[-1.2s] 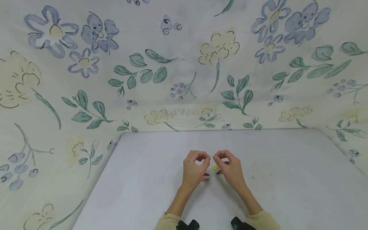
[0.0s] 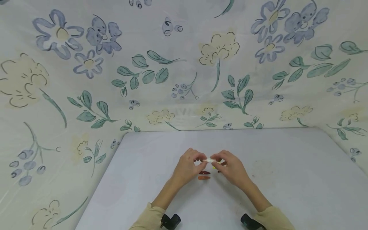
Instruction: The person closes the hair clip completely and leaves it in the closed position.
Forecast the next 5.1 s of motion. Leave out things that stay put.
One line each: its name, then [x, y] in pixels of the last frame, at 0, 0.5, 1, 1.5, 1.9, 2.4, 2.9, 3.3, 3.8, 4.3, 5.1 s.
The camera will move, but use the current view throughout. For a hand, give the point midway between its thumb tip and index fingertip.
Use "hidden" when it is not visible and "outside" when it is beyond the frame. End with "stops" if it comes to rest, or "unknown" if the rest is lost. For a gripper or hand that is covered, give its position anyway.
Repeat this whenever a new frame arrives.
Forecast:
cream white snap hair clip: [209, 160] [208, 170] [206, 175] [205, 179] [205, 182] stops
left hand: [196, 160] [194, 169] [192, 174] [191, 179] [190, 181] [191, 181] [190, 181] [191, 176] [193, 166] [195, 159] [195, 163]
right hand: [202, 161] [201, 170] [200, 175] [199, 179] [198, 181] [198, 181] [198, 181] [199, 177] [202, 164] [202, 154] [199, 157]

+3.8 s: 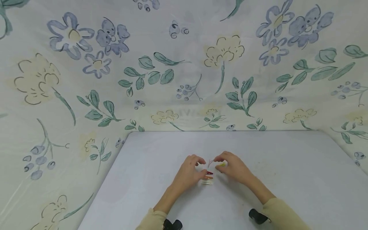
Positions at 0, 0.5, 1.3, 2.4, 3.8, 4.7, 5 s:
pink snap hair clip: [210, 163] [210, 163] [210, 163] [210, 162] [210, 159] [214, 154] [215, 157]
left hand: [196, 166] [198, 159] [198, 163] [199, 165] [197, 159] [201, 154] [202, 157]
right hand: [205, 164] [205, 155] [202, 157] [201, 162] [202, 158] [207, 154] [208, 157]

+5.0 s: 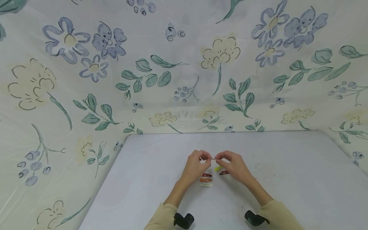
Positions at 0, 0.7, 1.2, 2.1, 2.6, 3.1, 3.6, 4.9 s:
pink snap hair clip: [213, 159] [214, 164] [213, 164] [214, 164] [214, 165] [216, 167] [215, 165] [213, 163]
left hand: [200, 159] [202, 163] [201, 164] [203, 164] [203, 165] [205, 167] [204, 164] [204, 162]
right hand: [206, 159] [206, 163] [205, 164] [206, 164] [206, 165] [207, 166] [208, 164] [205, 162]

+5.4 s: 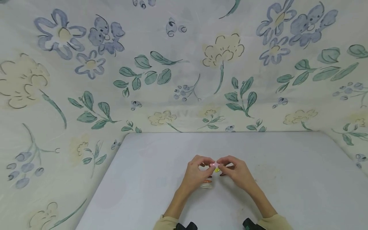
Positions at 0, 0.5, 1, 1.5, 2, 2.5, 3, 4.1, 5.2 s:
pink snap hair clip: [214, 165] [216, 168] [221, 172] [223, 177] [225, 180] [225, 183] [225, 185] stops
left hand: [205, 164] [205, 167] [209, 171] [211, 176] [212, 179] [211, 182] [211, 184] [210, 176] [207, 165]
right hand: [207, 164] [209, 167] [214, 172] [216, 176] [218, 180] [219, 182] [219, 184] [219, 174] [213, 163]

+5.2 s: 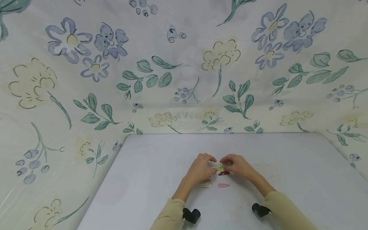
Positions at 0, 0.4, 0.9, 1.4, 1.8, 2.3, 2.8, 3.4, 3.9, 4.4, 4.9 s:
yellow snap hair clip: [220, 167] [220, 167] [219, 167] [219, 169] [219, 169] [218, 168] [217, 166] [216, 162] [215, 157] [213, 155] [212, 153]
left hand: [206, 165] [206, 166] [206, 168] [205, 169] [205, 169] [205, 168] [204, 163] [203, 160] [201, 156] stops
right hand: [212, 164] [211, 164] [211, 165] [211, 168] [211, 168] [211, 168] [209, 165] [209, 162] [208, 158] [206, 156] [205, 154]

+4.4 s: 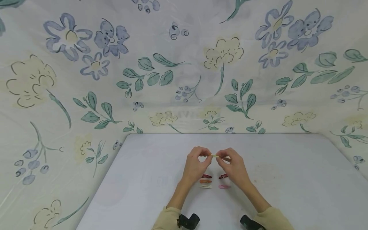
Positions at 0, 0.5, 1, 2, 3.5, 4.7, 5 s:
yellow snap hair clip: [214, 156] [213, 154] [214, 155] [214, 156] [215, 155] [213, 165] [210, 167]
left hand: [201, 154] [201, 154] [201, 156] [202, 156] [203, 157] [202, 165] [201, 167]
right hand: [207, 156] [207, 154] [207, 155] [207, 156] [208, 155] [206, 165] [204, 167]

